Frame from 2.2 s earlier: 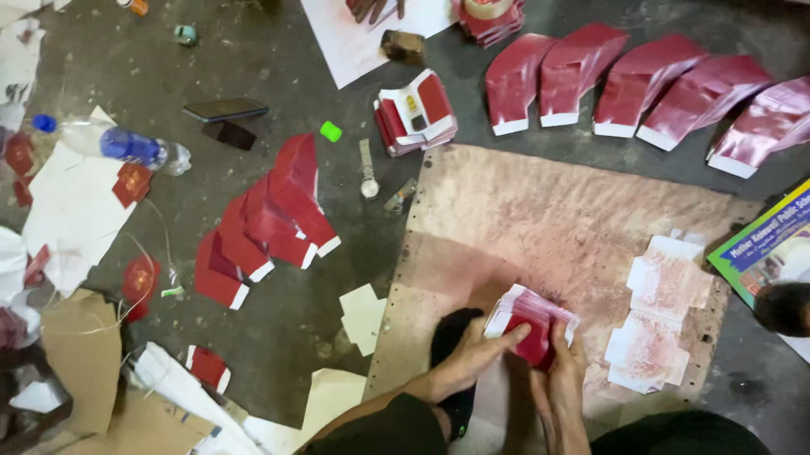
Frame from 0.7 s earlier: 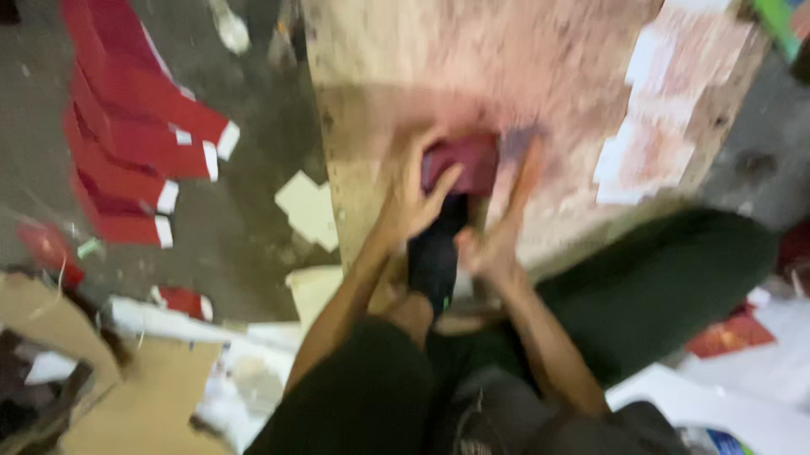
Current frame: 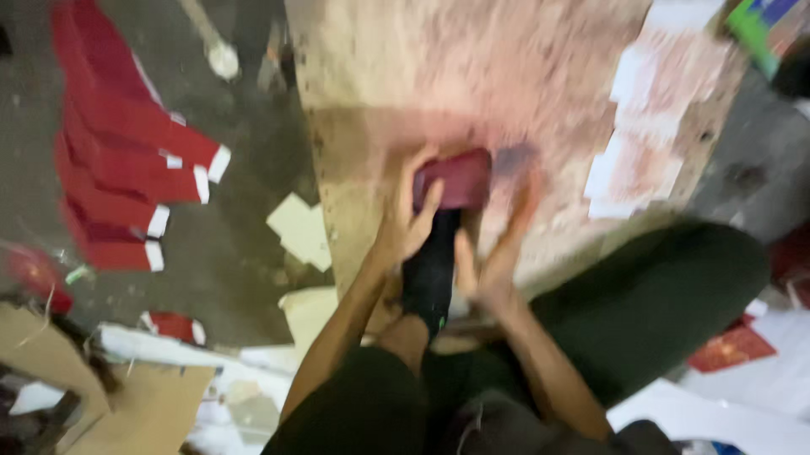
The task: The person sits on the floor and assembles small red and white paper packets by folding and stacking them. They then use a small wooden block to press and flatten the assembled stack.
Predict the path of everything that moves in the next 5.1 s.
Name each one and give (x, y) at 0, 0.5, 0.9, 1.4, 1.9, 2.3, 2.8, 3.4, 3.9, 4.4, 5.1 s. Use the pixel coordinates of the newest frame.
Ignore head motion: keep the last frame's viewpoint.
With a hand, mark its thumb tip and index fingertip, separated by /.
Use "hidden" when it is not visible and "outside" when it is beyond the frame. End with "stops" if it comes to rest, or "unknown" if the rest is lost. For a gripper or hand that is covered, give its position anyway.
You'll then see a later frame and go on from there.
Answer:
stack of red and white paper packets: (453, 181) (453, 180) (461, 172) (455, 176) (455, 181) (452, 177) (458, 149) (465, 183) (466, 189) (457, 197) (480, 108)
left hand: (441, 162)/(435, 130) (443, 169)/(446, 149) (438, 169)/(444, 160) (439, 162)/(444, 153) (440, 175)/(442, 164) (445, 194)/(447, 167) (435, 181)/(442, 156) (452, 182)/(460, 157) (449, 185)/(456, 167) (452, 172)/(453, 143) (425, 131)/(452, 99)
right hand: (463, 190)/(524, 142) (454, 194)/(491, 143) (457, 199)/(500, 146) (461, 190)/(507, 142) (460, 194)/(480, 156) (468, 198)/(474, 161) (453, 199)/(491, 157) (464, 180)/(472, 149) (466, 174)/(481, 138) (488, 164)/(488, 128) (525, 93)/(561, 43)

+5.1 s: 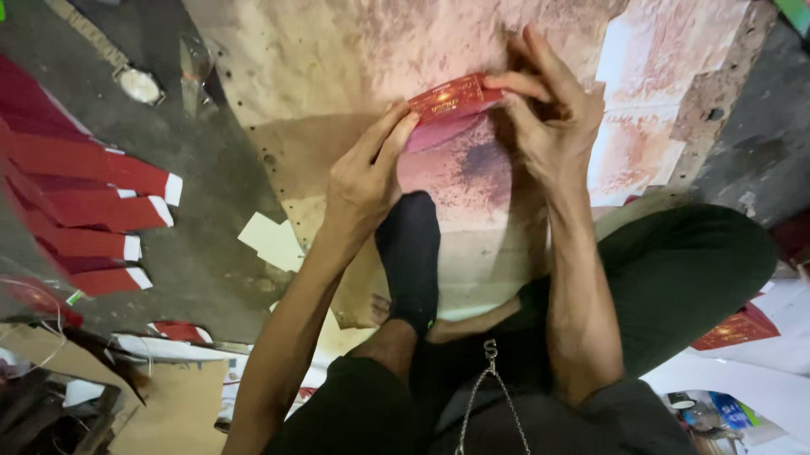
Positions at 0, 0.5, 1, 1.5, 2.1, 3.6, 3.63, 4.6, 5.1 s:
stack of red and white paper packets: (452, 109) (442, 138) (449, 82) (522, 82) (530, 49) (534, 118) (537, 115) (531, 123) (506, 103)
round dark wooden pressing block: hidden hidden hidden outside hidden outside outside outside (540, 99)
left hand: (389, 141)/(414, 107) (417, 163)/(416, 115) (410, 124)/(412, 81) (493, 95)/(504, 58) (488, 84)/(505, 34) (481, 152)/(518, 109) (481, 154)/(518, 111) (497, 154)/(497, 70) (494, 131)/(488, 41)
right hand: (507, 80)/(547, 18) (496, 113)/(494, 123) (426, 162)/(428, 111) (487, 107)/(567, 51) (465, 106)/(560, 53) outside outside outside (531, 129)/(592, 84)

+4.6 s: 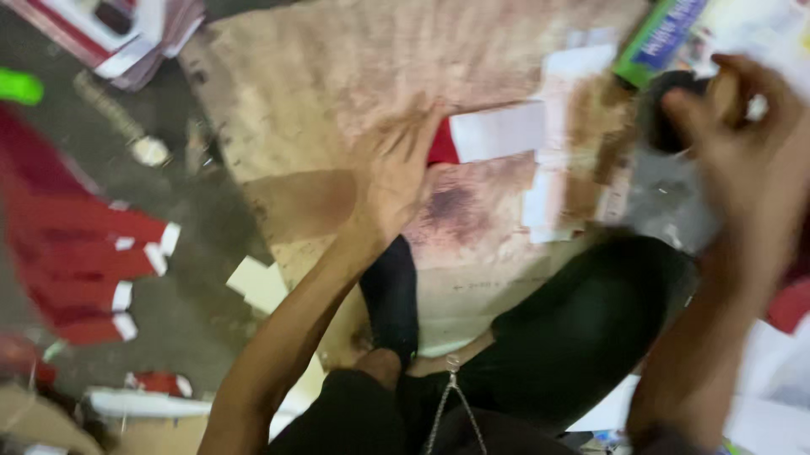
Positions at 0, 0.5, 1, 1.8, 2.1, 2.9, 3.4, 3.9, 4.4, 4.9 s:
stack of red and white paper packets: (475, 135) (456, 125) (468, 114) (479, 122) (470, 127) (456, 105) (451, 108) (465, 100) (452, 99) (477, 101)
round dark wooden pressing block: (690, 109) (477, 114) (544, 100) (759, 98) (530, 140) (538, 103) (484, 108) (571, 84) (495, 119) (686, 127)
left hand: (454, 164)/(443, 96) (451, 149)/(437, 78) (456, 146)/(441, 83) (452, 156)/(434, 96) (464, 142)/(437, 76) (453, 131)/(428, 74) (447, 143)/(429, 84) (447, 133)/(422, 73) (447, 128)/(420, 66) (446, 148)/(440, 113)
right hand: (724, 84)/(773, 42) (471, 135)/(506, 97) (531, 114)/(558, 83) (742, 95)/(784, 74) (502, 143)/(533, 95) (528, 121)/(551, 93) (470, 124)/(500, 88) (543, 92)/(598, 49) (481, 120)/(512, 93) (716, 132)/(714, 128)

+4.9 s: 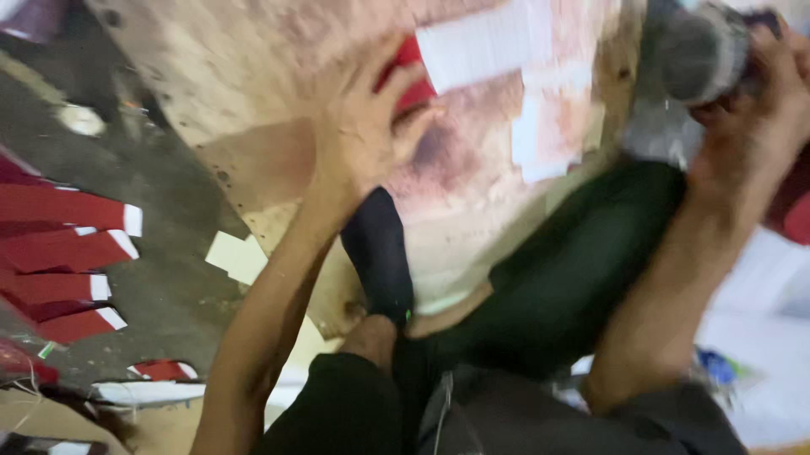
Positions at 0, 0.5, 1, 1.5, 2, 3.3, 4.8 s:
stack of red and white paper packets: (456, 53) (471, 77) (485, 65) (500, 71) (427, 196) (407, 200) (389, 179)
small bunch of folded red and white packets: hidden (422, 78) (287, 41) (287, 41) (287, 41) (287, 41) hidden
left hand: (424, 115)/(412, 74) (370, 77)/(361, 36) (437, 101)/(458, 27) (466, 46)/(470, 23) (429, 189)/(419, 160) (369, 222)/(386, 184) (386, 225)/(385, 183)
right hand: (750, 59)/(746, 53) (413, 132)/(514, 3) (480, 111)/(519, 39) (469, 157)/(526, 102) (464, 190)/(465, 173) (431, 132)/(433, 112) (414, 164)/(425, 140)

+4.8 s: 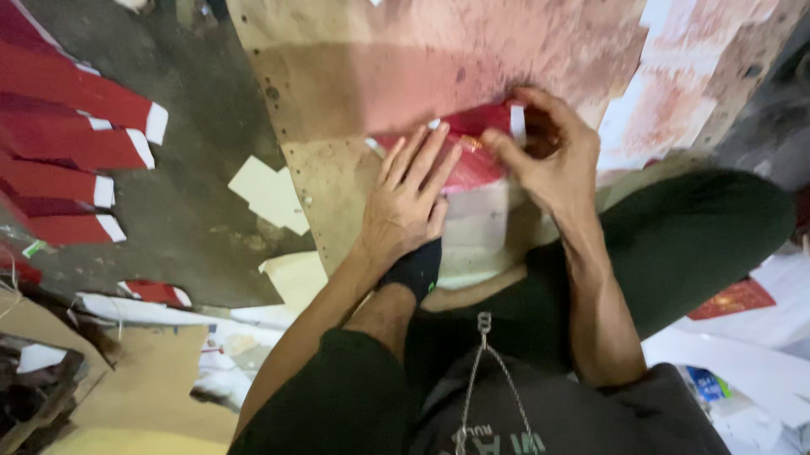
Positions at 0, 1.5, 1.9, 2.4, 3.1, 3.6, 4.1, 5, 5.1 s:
stack of red and white paper packets: (461, 149) (450, 149) (449, 150) (453, 147) (450, 150) (444, 168) (448, 154) (441, 154) (444, 144)
left hand: (440, 200)/(457, 153) (454, 198)/(454, 150) (452, 197)/(453, 149) (448, 199)/(447, 151) (449, 199)/(439, 148) (445, 200)/(436, 146) (445, 201)/(439, 155) (447, 199)/(437, 152) (445, 198)/(434, 148)
right hand: (494, 138)/(514, 114) (485, 138)/(501, 114) (483, 137)/(498, 117) (484, 127)/(499, 112) (491, 123)/(502, 104) (485, 137)/(498, 120) (472, 138)/(489, 111) (463, 137)/(481, 113) (471, 128)/(487, 107)

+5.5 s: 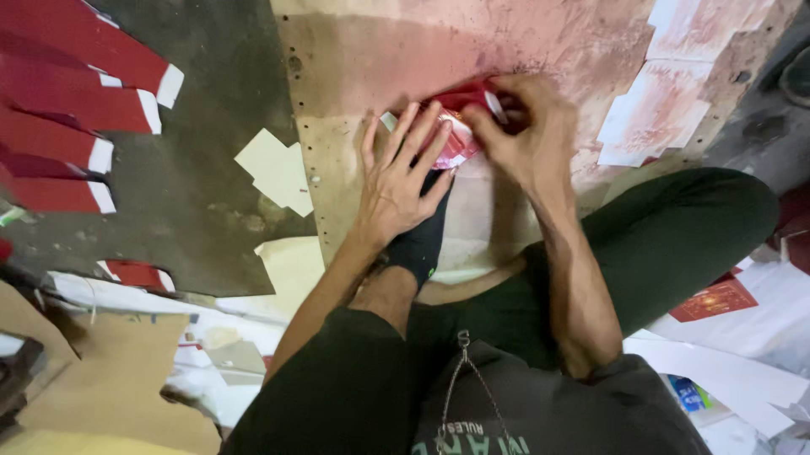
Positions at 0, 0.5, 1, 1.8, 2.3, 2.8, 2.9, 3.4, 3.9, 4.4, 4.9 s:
stack of red and white paper packets: (449, 125) (453, 134) (446, 136) (438, 136) (437, 127) (440, 137) (441, 146) (441, 140) (437, 132) (440, 143) (436, 143)
left hand: (449, 182)/(445, 136) (437, 189)/(438, 147) (432, 185)/(430, 134) (443, 182)/(434, 132) (438, 183)/(429, 135) (434, 182)/(427, 134) (433, 182)/(428, 133) (430, 182)/(423, 134) (433, 180)/(424, 133) (435, 178)/(420, 130) (435, 179)/(412, 127)
right hand: (472, 123)/(490, 100) (487, 112)/(491, 106) (476, 121)/(485, 105) (468, 117)/(479, 97) (460, 124)/(478, 99) (455, 148)/(476, 121) (462, 131)/(479, 101) (465, 124)/(478, 105) (459, 117)/(472, 97) (459, 123)/(471, 103) (455, 122)/(466, 102)

